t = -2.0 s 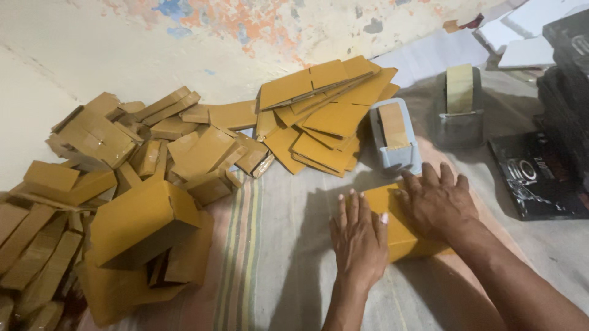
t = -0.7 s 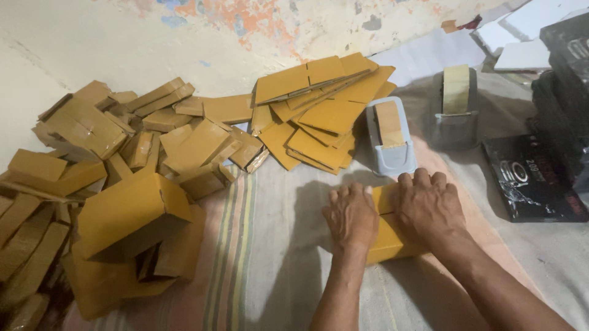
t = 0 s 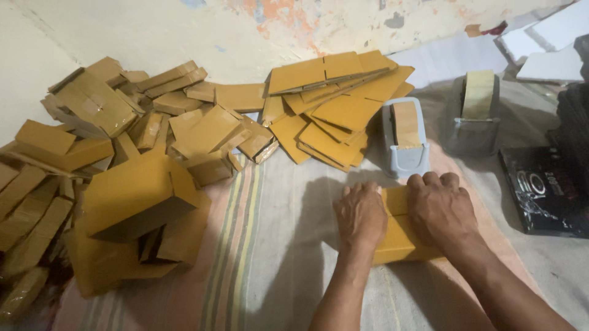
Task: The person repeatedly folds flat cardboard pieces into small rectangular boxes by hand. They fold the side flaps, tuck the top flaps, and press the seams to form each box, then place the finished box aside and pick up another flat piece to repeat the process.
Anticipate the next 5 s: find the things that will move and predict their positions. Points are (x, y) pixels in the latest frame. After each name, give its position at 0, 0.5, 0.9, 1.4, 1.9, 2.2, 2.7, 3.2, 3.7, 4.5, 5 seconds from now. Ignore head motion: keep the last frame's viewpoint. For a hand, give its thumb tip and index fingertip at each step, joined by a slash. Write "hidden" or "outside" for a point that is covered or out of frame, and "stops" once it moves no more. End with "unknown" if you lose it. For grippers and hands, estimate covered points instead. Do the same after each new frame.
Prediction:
yellow-brown cardboard box: (401, 224) (406, 224) (412, 217) (408, 242) (394, 219) (396, 218) (400, 228) (394, 230) (404, 228) stops
left hand: (382, 193)/(375, 192) (403, 210)/(391, 180) (377, 250)/(370, 193) (347, 187)/(371, 210) (321, 180)/(340, 192) (352, 182)/(356, 176) (351, 227)/(364, 199) (355, 207)/(349, 203) (356, 208)/(346, 200) (416, 202)/(397, 185) (386, 201)/(366, 189)
right hand: (410, 195)/(418, 187) (407, 203)/(416, 182) (442, 248)/(424, 192) (449, 181)/(438, 193) (431, 175)/(436, 176) (428, 189)/(418, 185) (457, 202)/(424, 191) (427, 220)/(424, 192) (359, 224)/(363, 198) (417, 204)/(428, 186) (414, 202)/(427, 188)

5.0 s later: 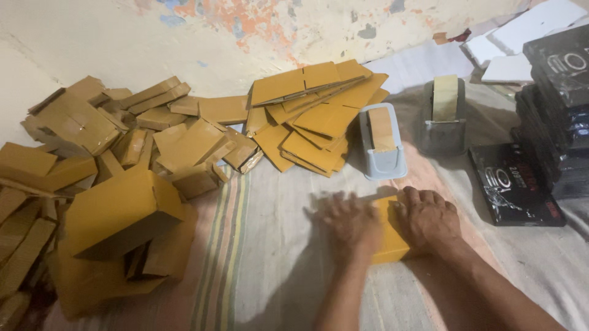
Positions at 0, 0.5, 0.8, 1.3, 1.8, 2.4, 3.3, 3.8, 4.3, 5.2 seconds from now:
yellow-brown cardboard box: (391, 228) (379, 230) (383, 224) (381, 225) (378, 228) (380, 227) (378, 223) (383, 221) (379, 222) (380, 226)
left hand: (371, 205)/(351, 194) (345, 204)/(330, 197) (359, 202)/(342, 189) (355, 205)/(341, 205) (350, 201)/(337, 201) (365, 194)/(359, 198) (379, 263)/(367, 212) (379, 227)/(360, 205) (360, 220)/(348, 201) (358, 199)/(352, 203)
right hand: (398, 204)/(410, 189) (401, 201)/(412, 187) (407, 197)/(419, 188) (389, 199)/(409, 187) (372, 202)/(387, 189) (373, 207)/(380, 200) (400, 260)/(386, 196) (392, 237)/(390, 203) (399, 218)/(397, 190) (392, 199)/(399, 193)

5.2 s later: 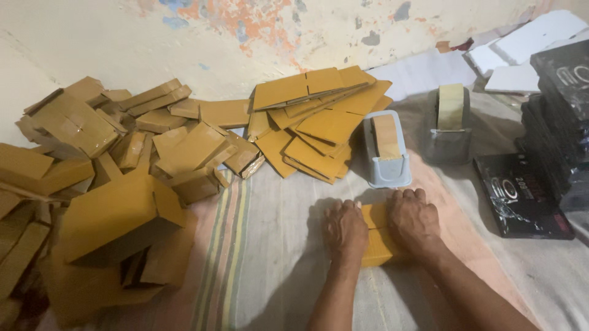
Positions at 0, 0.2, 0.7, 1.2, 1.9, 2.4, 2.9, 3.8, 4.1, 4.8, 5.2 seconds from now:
yellow-brown cardboard box: (379, 232) (379, 232) (384, 231) (387, 230) (384, 229) (386, 240) outside hidden hidden hidden hidden
yellow-brown cardboard box: (342, 117) (342, 117) (342, 117) (342, 117) (342, 117) (342, 117) (342, 117) (342, 117) (345, 119) (386, 279) (393, 269)
left hand: (358, 205)/(352, 209) (362, 208)/(350, 211) (355, 209)/(336, 204) (353, 205)/(341, 206) (365, 221)/(337, 209) (354, 243)/(328, 230) (177, 304)/(186, 275) (326, 135)/(343, 144) (337, 124)/(340, 126) (299, 293)/(287, 264) (301, 256)/(305, 248)
right hand: (392, 205)/(399, 199) (389, 207)/(399, 200) (365, 223)/(368, 198) (361, 221)/(370, 195) (412, 228)/(420, 192) (415, 227)/(428, 195) (415, 224)/(411, 219) (393, 253)/(396, 229) (391, 261)/(396, 231) (480, 218)/(424, 214) (476, 240)/(472, 239)

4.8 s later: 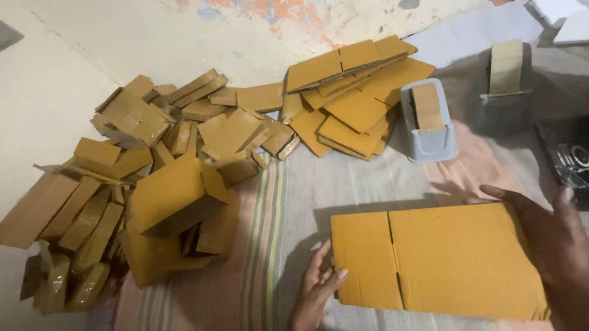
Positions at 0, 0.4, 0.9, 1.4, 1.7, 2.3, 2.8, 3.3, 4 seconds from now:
yellow-brown cardboard box: (434, 259) (442, 249) (437, 198) (436, 169) (456, 185) (457, 192) (450, 189) (444, 203) (445, 208)
left hand: (342, 270)/(329, 243) (343, 235)/(347, 227) (324, 210)/(343, 177) (384, 142)/(383, 143) (389, 133)/(386, 129) (375, 181)/(384, 155) (397, 172)/(387, 153) (360, 173)/(391, 166) (379, 181)/(381, 168)
right hand: (551, 192)/(479, 190) (546, 218)/(540, 217) (575, 160)/(517, 129) (478, 147)/(487, 116) (550, 161)/(554, 146) (529, 153)/(491, 140) (492, 161)/(488, 139) (530, 163)/(483, 157) (488, 183)/(486, 163)

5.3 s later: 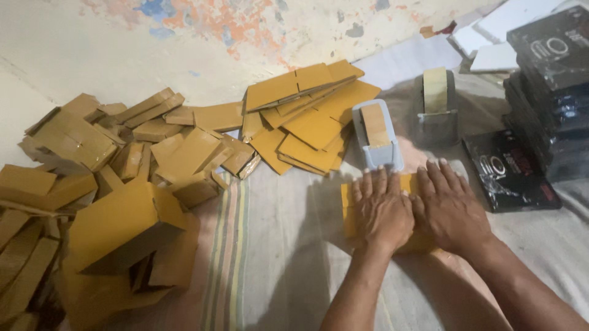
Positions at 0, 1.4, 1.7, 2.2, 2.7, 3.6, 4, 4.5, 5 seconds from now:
yellow-brown cardboard box: (405, 211) (388, 207) (387, 208) (388, 207) (384, 208) (389, 210) (387, 209) (391, 205) (385, 205)
left hand: (407, 188)/(391, 164) (366, 181)/(351, 177) (355, 182)/(347, 182) (372, 171)/(356, 172) (348, 167)/(346, 185) (366, 177)/(363, 185) (365, 172)/(359, 184) (405, 210)/(375, 172) (380, 232)/(353, 192)
right hand: (414, 196)/(425, 167) (393, 190)/(401, 159) (361, 189)/(372, 177) (379, 175)/(391, 168) (382, 171)/(397, 167) (370, 182)/(374, 178) (375, 180)/(387, 160) (387, 246)/(388, 169) (387, 242)/(390, 169)

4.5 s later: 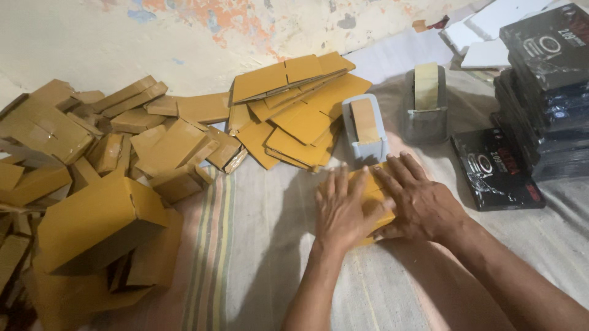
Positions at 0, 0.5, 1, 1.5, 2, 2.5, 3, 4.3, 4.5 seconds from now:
yellow-brown cardboard box: (379, 200) (373, 200) (376, 199) (378, 201) (380, 197) (377, 203) (380, 202) (371, 235) (372, 256)
left hand: (392, 205)/(364, 167) (367, 226)/(342, 186) (366, 208)/(346, 181) (370, 198)/(337, 176) (351, 180)/(331, 166) (352, 176)/(336, 173) (354, 181)/(336, 175) (346, 213)/(329, 212) (340, 232)/(323, 228)
right hand: (374, 241)/(377, 164) (374, 236)/(379, 163) (386, 204)/(386, 164) (370, 188)/(389, 152) (380, 163)/(392, 156) (371, 176)/(398, 161) (371, 179)/(398, 157) (369, 228)/(348, 213) (370, 259)/(380, 230)

